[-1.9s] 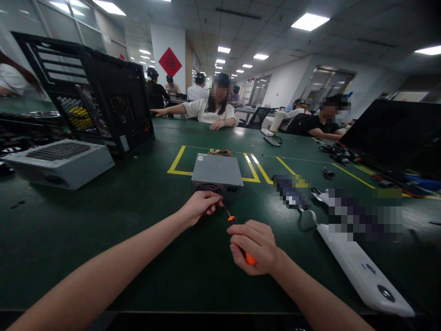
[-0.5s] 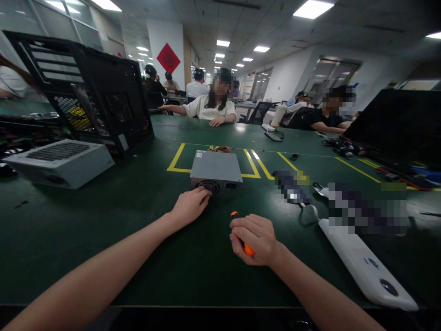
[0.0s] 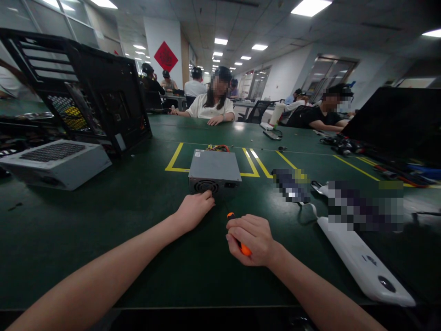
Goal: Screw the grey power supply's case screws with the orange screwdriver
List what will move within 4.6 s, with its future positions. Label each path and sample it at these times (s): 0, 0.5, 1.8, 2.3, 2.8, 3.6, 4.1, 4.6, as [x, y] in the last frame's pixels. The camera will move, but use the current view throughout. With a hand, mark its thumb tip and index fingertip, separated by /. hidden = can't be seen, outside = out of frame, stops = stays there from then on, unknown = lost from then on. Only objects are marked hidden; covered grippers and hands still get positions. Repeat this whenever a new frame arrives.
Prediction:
orange and black screwdriver: [235, 226] [234, 228] [268, 183] [243, 225] [230, 231] [224, 236] [229, 233] [229, 233]
left hand: [214, 204]/[211, 205] [205, 205]/[208, 206] [214, 195]/[213, 199] [213, 192]/[210, 196] [215, 193]/[212, 199] [217, 195]/[213, 201] [215, 192]/[219, 198] [218, 195]/[218, 199]
right hand: [229, 236]/[231, 241] [229, 238]/[230, 243] [262, 189]/[259, 188] [243, 236]/[239, 238] [228, 249]/[226, 249] [218, 255]/[222, 254] [222, 251]/[225, 250] [222, 252]/[224, 252]

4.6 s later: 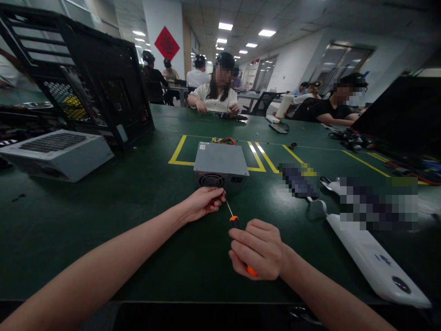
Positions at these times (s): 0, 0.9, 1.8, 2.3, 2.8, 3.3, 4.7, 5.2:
orange and black screwdriver: [238, 230] [242, 214] [240, 211] [240, 204] [247, 201] stops
left hand: [224, 190]/[225, 194] [223, 189]/[229, 187] [224, 191]/[229, 188] [225, 194]/[230, 190] [213, 186]/[222, 184] [205, 177]/[216, 177] [216, 191]/[226, 184] [218, 193]/[226, 184]
right hand: [231, 250]/[232, 249] [237, 229]/[238, 231] [233, 225]/[236, 221] [234, 222]/[238, 221] [246, 216]/[241, 216] stops

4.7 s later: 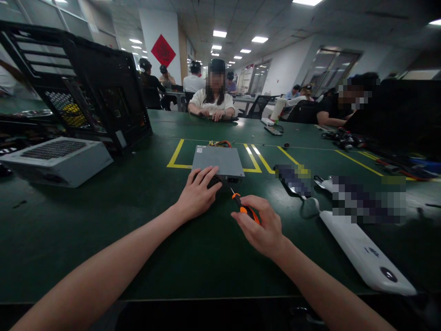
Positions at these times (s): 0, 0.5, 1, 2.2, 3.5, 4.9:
right hand: [239, 216]/[236, 218] [241, 215]/[238, 216] [241, 214]/[238, 214] [243, 214]/[241, 213] [234, 225]/[235, 220] [233, 224]/[234, 218]

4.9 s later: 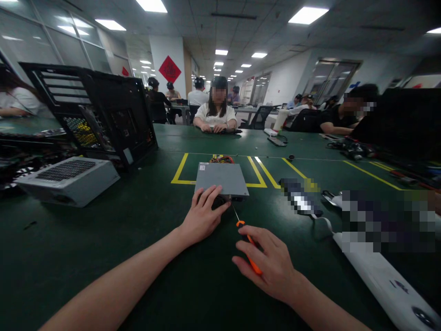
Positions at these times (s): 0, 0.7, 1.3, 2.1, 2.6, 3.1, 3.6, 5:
orange and black screwdriver: [245, 233] [245, 235] [246, 233] [242, 238] [244, 235] [242, 236] [243, 238] [272, 250]
left hand: [219, 214]/[229, 203] [218, 214]/[228, 204] [218, 214]/[228, 204] [217, 214]/[227, 204] [217, 214]/[228, 204] [218, 214]/[229, 203] [219, 214]/[229, 203] [208, 215]/[205, 215]
right hand: [238, 255]/[239, 247] [238, 256]/[238, 249] [244, 247]/[249, 230] [242, 247]/[240, 238] [246, 244]/[239, 229] [241, 247]/[240, 228] [240, 250]/[233, 238] [274, 261]/[273, 253]

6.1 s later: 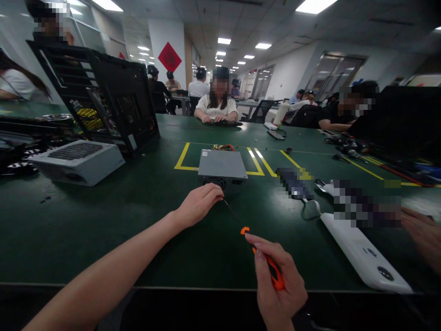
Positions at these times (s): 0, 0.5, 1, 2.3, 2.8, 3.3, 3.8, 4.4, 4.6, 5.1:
orange and black screwdriver: [252, 241] [250, 240] [250, 240] [261, 210] stops
left hand: [221, 199]/[223, 197] [218, 204]/[226, 204] [221, 206]/[229, 205] [224, 205]/[229, 197] [224, 206]/[230, 198] [225, 206]/[232, 200] [228, 198]/[242, 189] stops
right hand: [257, 256]/[255, 248] [256, 254]/[251, 244] [253, 252]/[251, 238] [262, 219]/[261, 210] [260, 221]/[257, 214] [260, 217]/[261, 211] [265, 218]/[263, 210] [259, 218]/[263, 214] stops

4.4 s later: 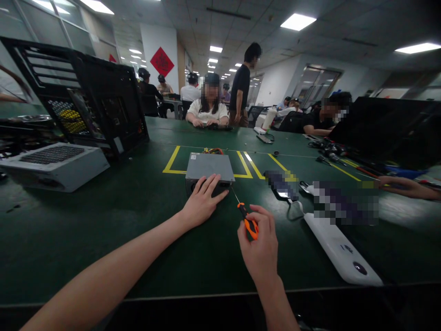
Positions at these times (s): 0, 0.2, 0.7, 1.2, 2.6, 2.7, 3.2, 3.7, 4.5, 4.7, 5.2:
orange and black screwdriver: [245, 213] [245, 212] [245, 211] [245, 210] [244, 212] [245, 211] [243, 212] [243, 213] [234, 212] stops
left hand: [215, 201]/[228, 191] [215, 201]/[229, 191] [216, 200]/[229, 190] [216, 199]/[229, 189] [217, 200]/[230, 188] [217, 200]/[230, 187] [217, 199]/[230, 187] [217, 200]/[229, 188] [214, 201]/[221, 192] stops
right hand: [243, 220]/[247, 216] [247, 219]/[248, 212] [245, 221]/[247, 213] [248, 219]/[248, 211] [243, 218]/[247, 210] [244, 218]/[247, 208] [244, 221]/[246, 211] [244, 223]/[246, 213] [235, 223]/[231, 214] stops

